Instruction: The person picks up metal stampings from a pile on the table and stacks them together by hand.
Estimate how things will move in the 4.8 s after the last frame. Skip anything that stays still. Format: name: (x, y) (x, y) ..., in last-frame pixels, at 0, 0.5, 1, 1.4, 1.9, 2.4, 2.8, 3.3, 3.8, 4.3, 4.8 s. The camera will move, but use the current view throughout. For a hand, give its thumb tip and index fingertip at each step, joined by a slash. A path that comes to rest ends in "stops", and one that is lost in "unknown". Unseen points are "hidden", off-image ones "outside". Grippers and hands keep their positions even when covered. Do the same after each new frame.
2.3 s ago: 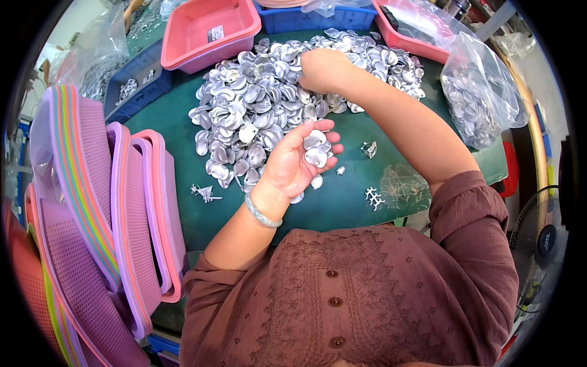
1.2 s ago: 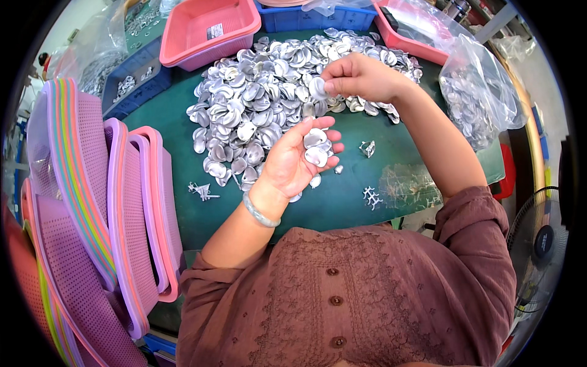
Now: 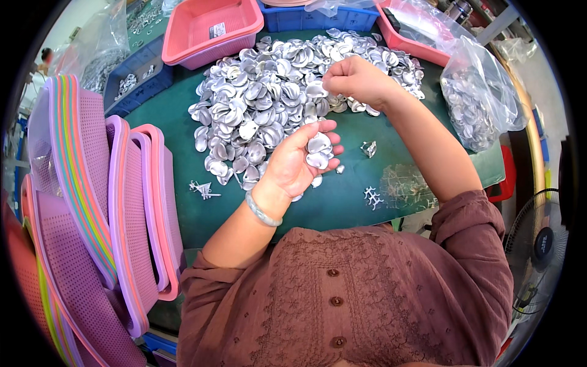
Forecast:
silver petal-shaped stamping: (316, 89) (320, 107) hidden hidden hidden hidden hidden hidden hidden hidden hidden
silver petal-shaped stamping: hidden hidden hidden (312, 83) (318, 125) hidden hidden hidden hidden hidden hidden
left hand: (310, 124)/(331, 126) (305, 120)/(334, 127) (318, 131)/(333, 133) (314, 125)/(336, 130) (304, 118)/(337, 128) (317, 130)/(336, 131) (316, 128)/(337, 131) (301, 118)/(336, 127) (307, 122)/(336, 129) (305, 121)/(337, 128) (322, 131)/(340, 135)
right hand: (325, 87)/(325, 90) (333, 105)/(330, 101) (298, 93)/(304, 88) (319, 82)/(318, 84) (332, 115)/(330, 112) (298, 88)/(304, 85) (302, 87)/(307, 85) (328, 114)/(326, 114) (294, 89)/(297, 85) (328, 84)/(327, 89) (307, 87)/(307, 82)

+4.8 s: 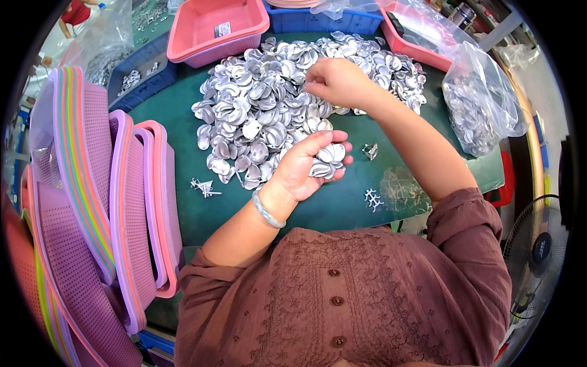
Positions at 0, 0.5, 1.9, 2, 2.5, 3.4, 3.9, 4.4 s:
stack of silver metal stampings: (327, 161) (327, 158) (324, 154) (319, 149) (313, 146) (318, 150) (310, 148) (315, 146)
silver petal-shaped stamping: hidden hidden hidden hidden hidden (297, 84) (314, 129) hidden
left hand: (325, 133)/(342, 137) (323, 130)/(343, 134) (301, 118)/(336, 125) (286, 115)/(328, 118) (279, 112)/(322, 111) (291, 114)/(331, 121) (283, 111)/(323, 112) (290, 114)/(327, 116)
right hand: (311, 89)/(311, 83) (326, 72)/(325, 79) (289, 90)/(291, 84) (310, 103)/(309, 91) (328, 124)/(328, 108) (303, 75)/(306, 79) (340, 142)/(328, 130) (320, 95)/(318, 88)

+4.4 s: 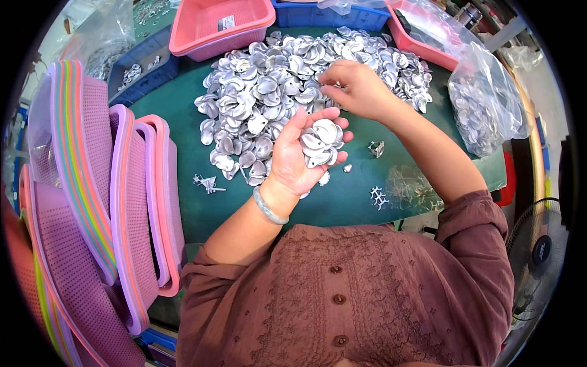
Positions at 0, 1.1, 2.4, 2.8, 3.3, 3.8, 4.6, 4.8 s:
stack of silver metal stampings: (322, 143) (319, 140) (323, 143) (328, 148) (330, 149) (340, 159) (333, 153) (330, 154)
silver petal-shaped stamping: hidden hidden hidden hidden hidden hidden (316, 106) (326, 121)
left hand: (296, 109)/(334, 112) (288, 108)/(328, 109) (293, 110)/(336, 114) (314, 120)/(341, 121) (300, 115)/(345, 120) (334, 134)/(353, 132) (305, 116)/(348, 126) (310, 117)/(343, 124)
right hand: (326, 91)/(325, 83) (313, 80)/(315, 87) (318, 100)/(317, 101) (287, 92)/(278, 86) (292, 76)/(293, 81) (299, 109)/(294, 100) (322, 95)/(320, 100) (341, 129)/(342, 132)

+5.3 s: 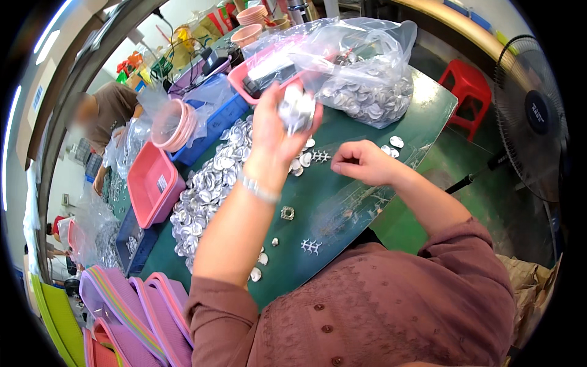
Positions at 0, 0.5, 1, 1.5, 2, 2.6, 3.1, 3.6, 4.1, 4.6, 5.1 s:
small stack of silver metal stampings: hidden hidden hidden hidden (245, 240) hidden hidden hidden (251, 297) (252, 292) (251, 298)
left hand: (275, 86)/(297, 84) (291, 40)/(313, 52) (196, 218)/(212, 210) (216, 243)/(228, 235) (225, 243)/(241, 232) (338, 323)/(334, 313) (330, 345)/(328, 335) (284, 346)/(287, 335) (236, 285)/(249, 274) (245, 287)/(249, 283) (241, 288)/(248, 281)
right hand: (336, 170)/(336, 169) (353, 172)/(353, 172) (270, 216)/(270, 209) (255, 206)/(259, 202) (244, 229)/(250, 230) (263, 239)/(260, 234) (259, 249)/(254, 247) (266, 278)/(261, 267) (247, 258)/(255, 262) (251, 265)/(256, 258) (252, 249)/(254, 247)

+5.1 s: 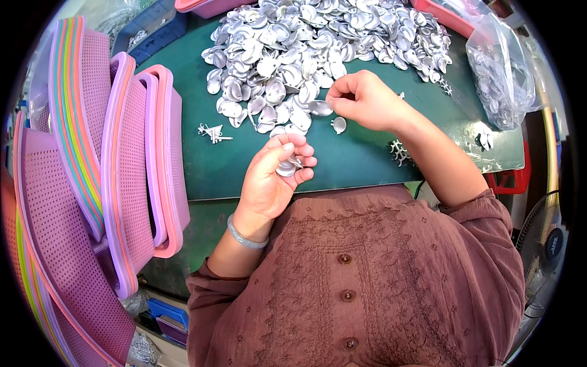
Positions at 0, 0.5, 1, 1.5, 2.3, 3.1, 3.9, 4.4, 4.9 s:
small stack of silver metal stampings: (289, 165) (302, 156) (300, 153) (305, 148) (308, 140) (316, 143) (333, 149) (335, 147) (328, 149)
silver petal-shaped stamping: (320, 107) (307, 136) hidden hidden hidden hidden hidden hidden hidden
left hand: (285, 144)/(299, 141) (292, 133)/(315, 132) (303, 147)/(313, 131) (292, 122)/(318, 116) (290, 118)/(318, 111) (297, 126)/(323, 119) (317, 133)/(337, 125) (326, 130)/(342, 124) (322, 132)/(340, 126)
right hand: (335, 105)/(334, 105) (332, 117)/(331, 111) (320, 91)/(323, 86) (328, 97)/(328, 106) (332, 89)/(330, 80) (366, 303)/(347, 303) (386, 310)/(365, 313) (414, 304)/(395, 306) (393, 310)/(367, 314)

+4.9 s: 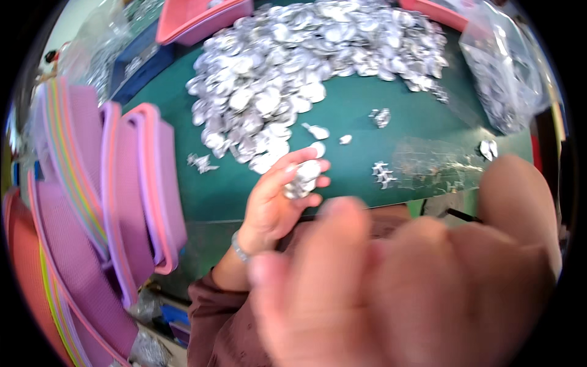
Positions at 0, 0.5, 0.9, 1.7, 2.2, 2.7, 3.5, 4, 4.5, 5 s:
small stack of silver metal stampings: (303, 179) (298, 178) (289, 178) (270, 170) (256, 169) (260, 171) (263, 172) (264, 175) stops
left hand: (293, 164)/(316, 152) (281, 167)/(306, 153) (274, 166)/(296, 152) (262, 156)/(278, 146) (241, 153)/(256, 144) (248, 155)/(261, 146) (248, 155)/(263, 146) (249, 160)/(265, 149) (251, 160)/(267, 150) (253, 160)/(269, 150)
right hand: (346, 342)/(315, 343) (333, 341)/(298, 341) (369, 255)/(332, 235) (436, 265)/(434, 266) (362, 208)/(358, 206) (386, 222)/(381, 219) (361, 202)/(356, 195) (357, 191)/(352, 183) (356, 184)/(351, 175) (356, 183)/(351, 172)

